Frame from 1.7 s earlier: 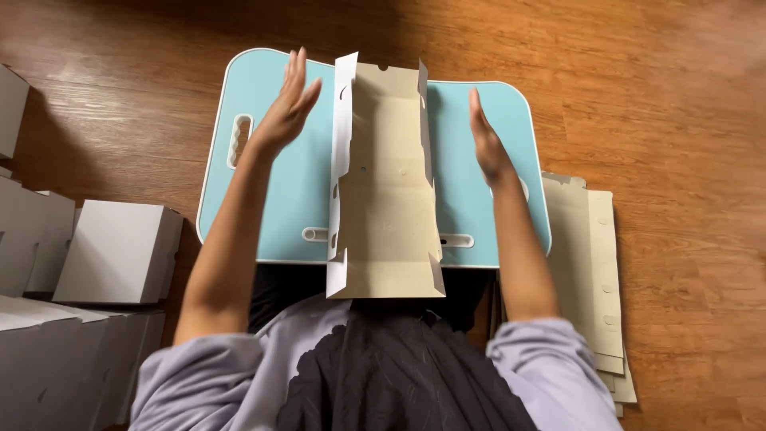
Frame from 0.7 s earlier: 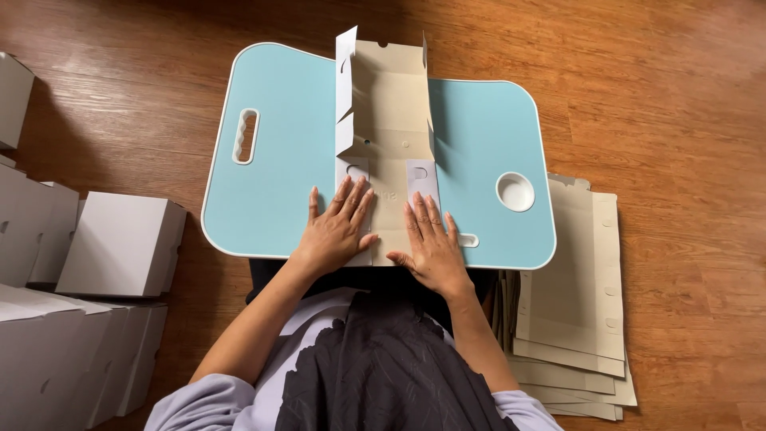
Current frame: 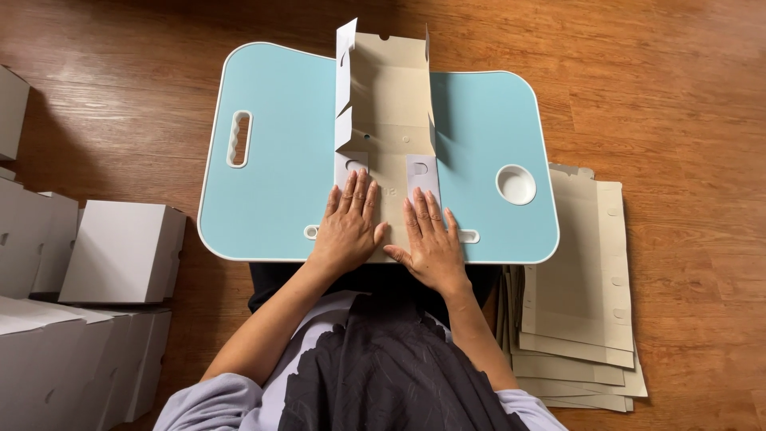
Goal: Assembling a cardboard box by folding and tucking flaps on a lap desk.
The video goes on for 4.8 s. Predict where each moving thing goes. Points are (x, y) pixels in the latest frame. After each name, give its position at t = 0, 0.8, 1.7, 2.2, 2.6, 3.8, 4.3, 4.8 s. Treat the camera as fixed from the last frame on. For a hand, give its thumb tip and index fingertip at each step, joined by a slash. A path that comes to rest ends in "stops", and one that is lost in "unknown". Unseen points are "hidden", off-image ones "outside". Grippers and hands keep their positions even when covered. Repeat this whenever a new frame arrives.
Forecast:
left hand: (383, 228)/(374, 185) (391, 228)/(376, 186) (364, 261)/(353, 240) (358, 252)/(347, 236) (349, 251)/(349, 239) (332, 226)/(328, 230) (308, 222)/(317, 198) (420, 267)/(420, 244)
right hand: (384, 251)/(406, 202) (384, 249)/(406, 202) (416, 262)/(422, 238) (413, 261)/(426, 239) (414, 259)/(430, 236) (433, 230)/(434, 228) (427, 232)/(428, 218) (420, 223)/(413, 214)

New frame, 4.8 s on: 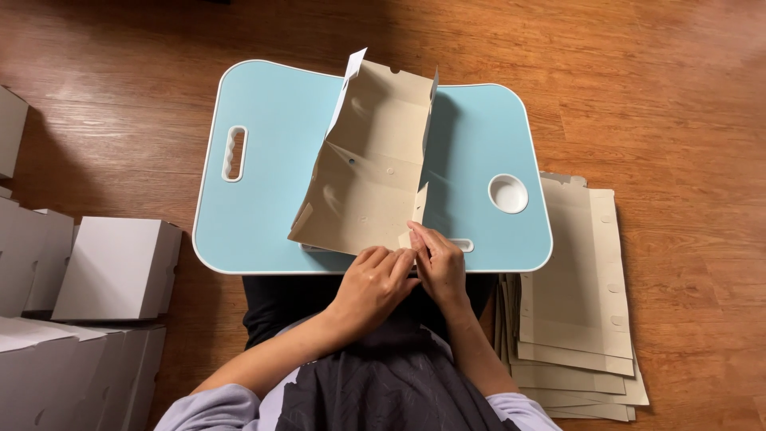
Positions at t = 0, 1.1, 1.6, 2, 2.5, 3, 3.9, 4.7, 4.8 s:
white and tan folding cardboard box: (375, 165) (369, 160) (368, 160) (362, 159) (360, 163) (357, 162) (384, 165) (400, 161) (398, 162)
left hand: (415, 277)/(415, 253) (397, 250)/(401, 237) (399, 252)/(408, 240) (402, 260)/(426, 233) (406, 268)/(427, 238) (409, 270)/(425, 239) (343, 244)/(352, 231) (388, 220)/(393, 202) (386, 220)/(391, 202)
right hand: (414, 233)/(407, 224) (414, 237)/(431, 213) (412, 237)/(412, 242) (412, 245)/(412, 245) (423, 245)/(425, 231) (413, 231)/(417, 225) (365, 279)/(366, 244) (415, 243)/(417, 221) (417, 242)/(419, 222)

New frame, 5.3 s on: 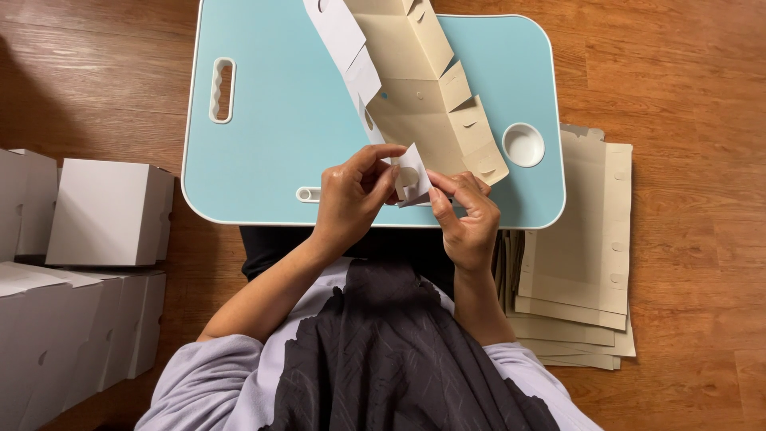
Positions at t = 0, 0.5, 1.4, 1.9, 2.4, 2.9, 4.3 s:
white and tan folding cardboard box: (409, 102) (411, 95) (415, 95) (419, 92) (414, 95) (410, 97) (385, 103)
left hand: (394, 170)/(399, 150) (400, 174)/(406, 154) (401, 186)/(405, 184) (400, 180)/(409, 151) (403, 180)/(402, 159) (405, 178)/(399, 155) (310, 174)/(318, 164)
right hand: (430, 190)/(428, 173) (418, 191)/(425, 169) (406, 193)/(414, 176) (414, 187)/(420, 169) (409, 191)/(413, 173) (400, 195)/(405, 168) (443, 132)/(442, 145)

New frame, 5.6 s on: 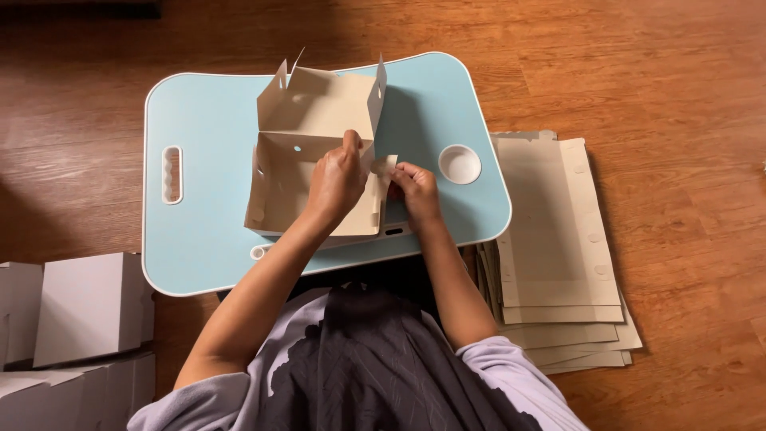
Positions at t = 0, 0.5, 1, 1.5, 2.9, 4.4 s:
white and tan folding cardboard box: (321, 150) (326, 150) (328, 154) (331, 156) (321, 166) (327, 181)
left hand: (354, 170)/(355, 150) (364, 183)/(364, 171) (375, 181)/(371, 175) (378, 187)/(382, 176) (276, 177)/(250, 146) (282, 220)/(274, 194)
right hand: (393, 169)/(392, 182) (390, 170)/(392, 183) (381, 168)/(386, 180) (384, 166)/(391, 181) (383, 165)/(383, 161) (297, 211)/(293, 209)

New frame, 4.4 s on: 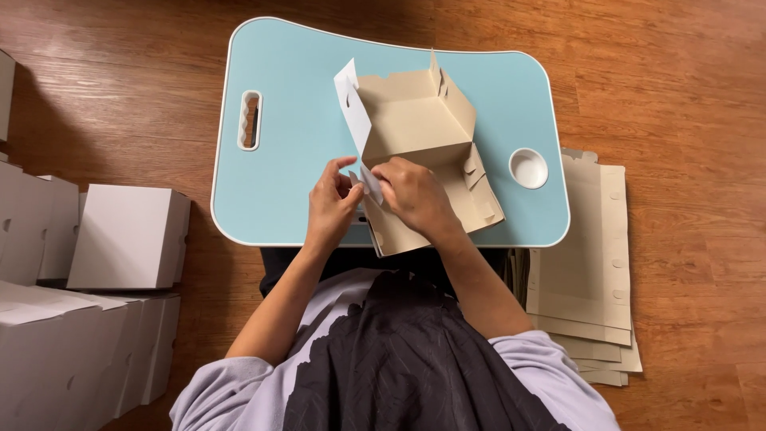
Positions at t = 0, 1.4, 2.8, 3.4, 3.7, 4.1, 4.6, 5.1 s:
white and tan folding cardboard box: (414, 158) (432, 163) (420, 165) (415, 165) (413, 159) (411, 159) (411, 161) (427, 142)
left hand: (358, 187)/(353, 160) (392, 184)/(386, 157) (360, 180)/(361, 170) (362, 177)/(352, 126) (343, 169)/(357, 117) (343, 164)/(354, 113) (373, 111)/(358, 86) (379, 123)/(376, 97)
right hand: (382, 182)/(376, 179) (409, 193)/(407, 168) (363, 215)/(361, 198) (474, 137)/(474, 116) (512, 119)/(507, 106) (514, 109)/(508, 99) (492, 115)/(475, 98) (506, 142)/(510, 91)

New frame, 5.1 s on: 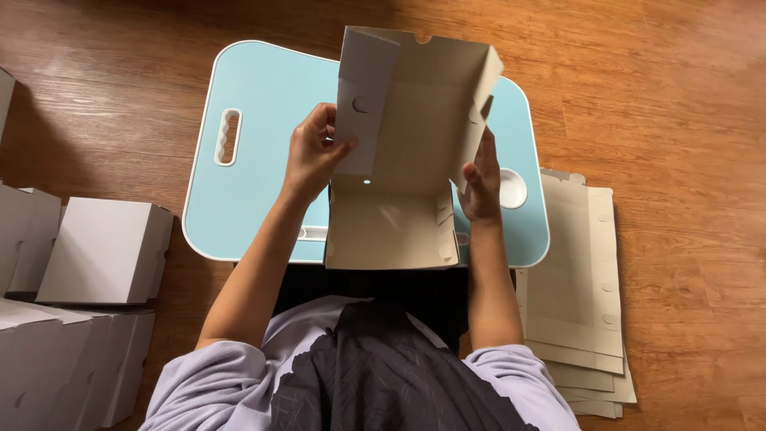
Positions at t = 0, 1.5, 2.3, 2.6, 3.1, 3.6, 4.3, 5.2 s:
white and tan folding cardboard box: (401, 162) (386, 182) (385, 182) (388, 182) (387, 182) (384, 183) (382, 190) (400, 179)
left hand: (354, 143)/(351, 118) (449, 180)/(474, 173) (452, 187)/(467, 189) (450, 193)/(469, 193) (458, 199)/(473, 200) (449, 194)/(461, 195) (452, 211)/(469, 200) (363, 162)/(327, 114)
right hand: (476, 162)/(482, 114) (442, 201)/(483, 170) (470, 201)/(465, 204) (469, 201)/(466, 209) (471, 201)/(468, 212) (472, 205)/(478, 200) (460, 206)/(474, 191) (489, 183)/(499, 171)

